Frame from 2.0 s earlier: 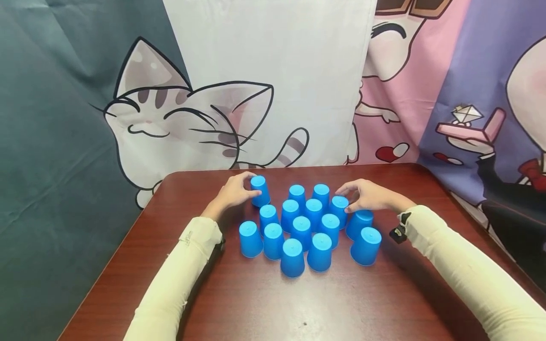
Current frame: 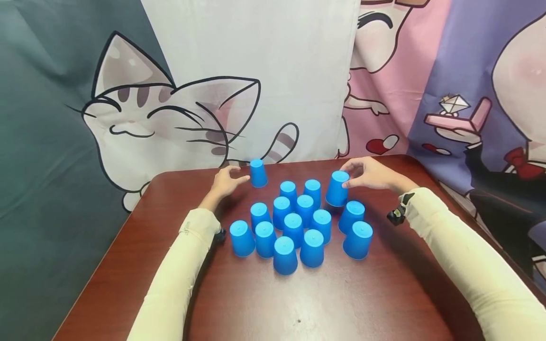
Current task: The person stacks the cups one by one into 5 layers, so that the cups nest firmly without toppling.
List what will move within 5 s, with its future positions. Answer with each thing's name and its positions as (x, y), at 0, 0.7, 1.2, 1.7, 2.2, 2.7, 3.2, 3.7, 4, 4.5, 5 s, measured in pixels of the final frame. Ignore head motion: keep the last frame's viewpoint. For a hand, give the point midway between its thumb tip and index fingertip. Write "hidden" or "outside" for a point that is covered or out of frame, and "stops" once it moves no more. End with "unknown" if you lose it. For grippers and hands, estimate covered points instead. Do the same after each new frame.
blue plastic cup: (338, 189) (330, 167) (311, 161) (294, 164) (282, 169) (276, 171) stops
left hand: (243, 172) (256, 191) (265, 212) (260, 208) (260, 210) stops
right hand: (342, 179) (334, 157) (313, 151) (296, 155) (283, 160) (278, 163) (278, 163) (284, 159) (292, 156) (310, 172) (314, 180)

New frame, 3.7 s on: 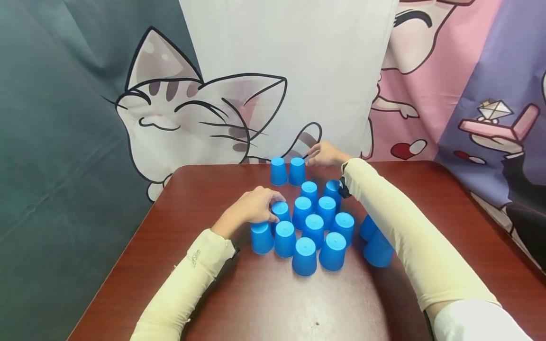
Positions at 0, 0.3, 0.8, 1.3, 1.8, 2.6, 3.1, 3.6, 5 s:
blue plastic cup: (333, 192) (333, 192) (333, 192) (333, 192) (333, 192) (332, 189) (327, 172) (319, 171) (316, 172)
blue plastic cup: (281, 213) (281, 214) (281, 214) (281, 214) (283, 213) (281, 201) stops
left hand: (282, 211) (282, 211) (282, 211) (282, 212) (283, 210) (282, 194) (280, 195) stops
right hand: (307, 159) (316, 156) (335, 173) (338, 182) (336, 185) (333, 181) (328, 162) (321, 161) (328, 165)

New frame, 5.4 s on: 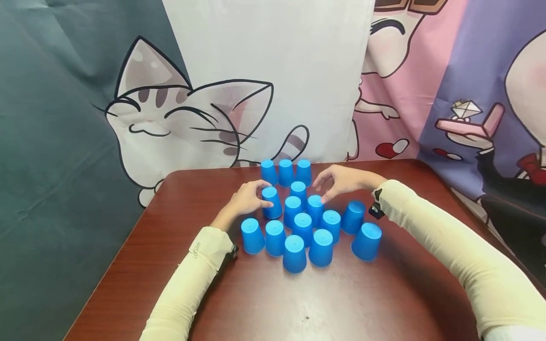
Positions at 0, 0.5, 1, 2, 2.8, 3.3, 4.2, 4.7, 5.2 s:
blue plastic cup: (271, 203) (278, 200) (275, 201) (260, 188) (253, 175) (253, 173) (253, 172) (250, 175) (250, 175)
blue plastic cup: (315, 209) (315, 209) (315, 209) (326, 179) (326, 172) (325, 172) stops
left hand: (271, 195) (276, 190) (275, 190) (259, 180) (250, 168) (247, 167) (241, 171) (240, 178) (251, 192)
right hand: (316, 195) (315, 201) (314, 202) (329, 167) (327, 161) (327, 162) (333, 166) (339, 174) (347, 187)

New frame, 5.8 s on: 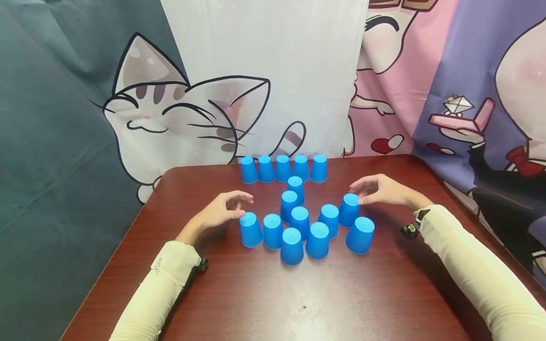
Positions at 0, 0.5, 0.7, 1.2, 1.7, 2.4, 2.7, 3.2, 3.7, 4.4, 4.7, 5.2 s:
blue plastic cup: (250, 229) (251, 229) (251, 229) (252, 222) (251, 208) (252, 182) (255, 180) (255, 178) (255, 177) (257, 170) (259, 166) (268, 157)
blue plastic cup: (349, 210) (349, 210) (349, 210) (347, 210) (341, 195) (329, 169) (325, 158) (317, 150) (311, 149) stops
left hand: (248, 207) (248, 225) (248, 226) (250, 216) (247, 202) (247, 176) (251, 173) (250, 172) (251, 171) (252, 163) (254, 160) (264, 150)
right hand: (355, 195) (354, 203) (353, 205) (352, 207) (345, 192) (335, 164) (329, 153) (321, 144) (316, 143) (322, 147) (329, 156) (343, 177)

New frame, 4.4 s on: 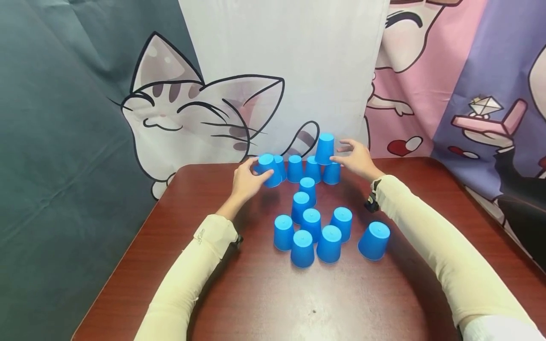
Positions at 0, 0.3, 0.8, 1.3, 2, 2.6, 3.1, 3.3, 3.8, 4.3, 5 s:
blue plastic cup: (270, 170) (271, 166) (281, 157) (295, 151) (302, 148) stops
blue plastic cup: (375, 241) (375, 241) (375, 241) (375, 241) (375, 241) (375, 241) (375, 241) (375, 241) (373, 236) (368, 229) (366, 224)
left hand: (264, 163) (266, 160) (277, 150) (292, 143) (298, 140) (295, 143) (289, 161) (294, 173) (303, 197) (301, 197) (297, 193)
right hand: (336, 148) (343, 157) (357, 179) (370, 194) (374, 204) (372, 210) (374, 220) (376, 224) (378, 225) (373, 218) (370, 218)

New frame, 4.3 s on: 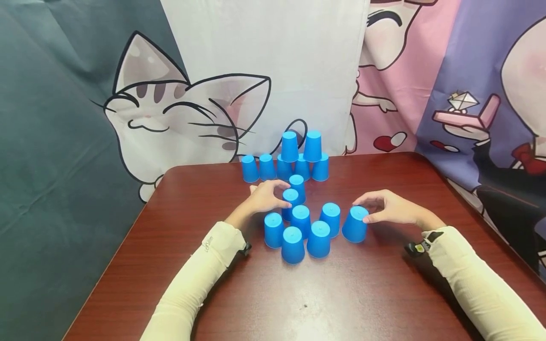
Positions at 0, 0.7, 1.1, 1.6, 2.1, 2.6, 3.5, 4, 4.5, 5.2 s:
blue plastic cup: (290, 203) (287, 200) (280, 191) (261, 166) (252, 152) stops
blue plastic cup: (356, 224) (353, 219) (353, 218) (351, 218) (350, 218) (351, 218) (352, 219) (355, 213) (350, 182) (304, 157)
left hand: (290, 195) (286, 191) (278, 180) (255, 154) (247, 141) (248, 136) (248, 141) (242, 151) (252, 159) (266, 173)
right hand: (359, 213) (357, 213) (356, 214) (354, 215) (354, 214) (355, 214) (356, 215) (358, 207) (356, 176) (308, 147)

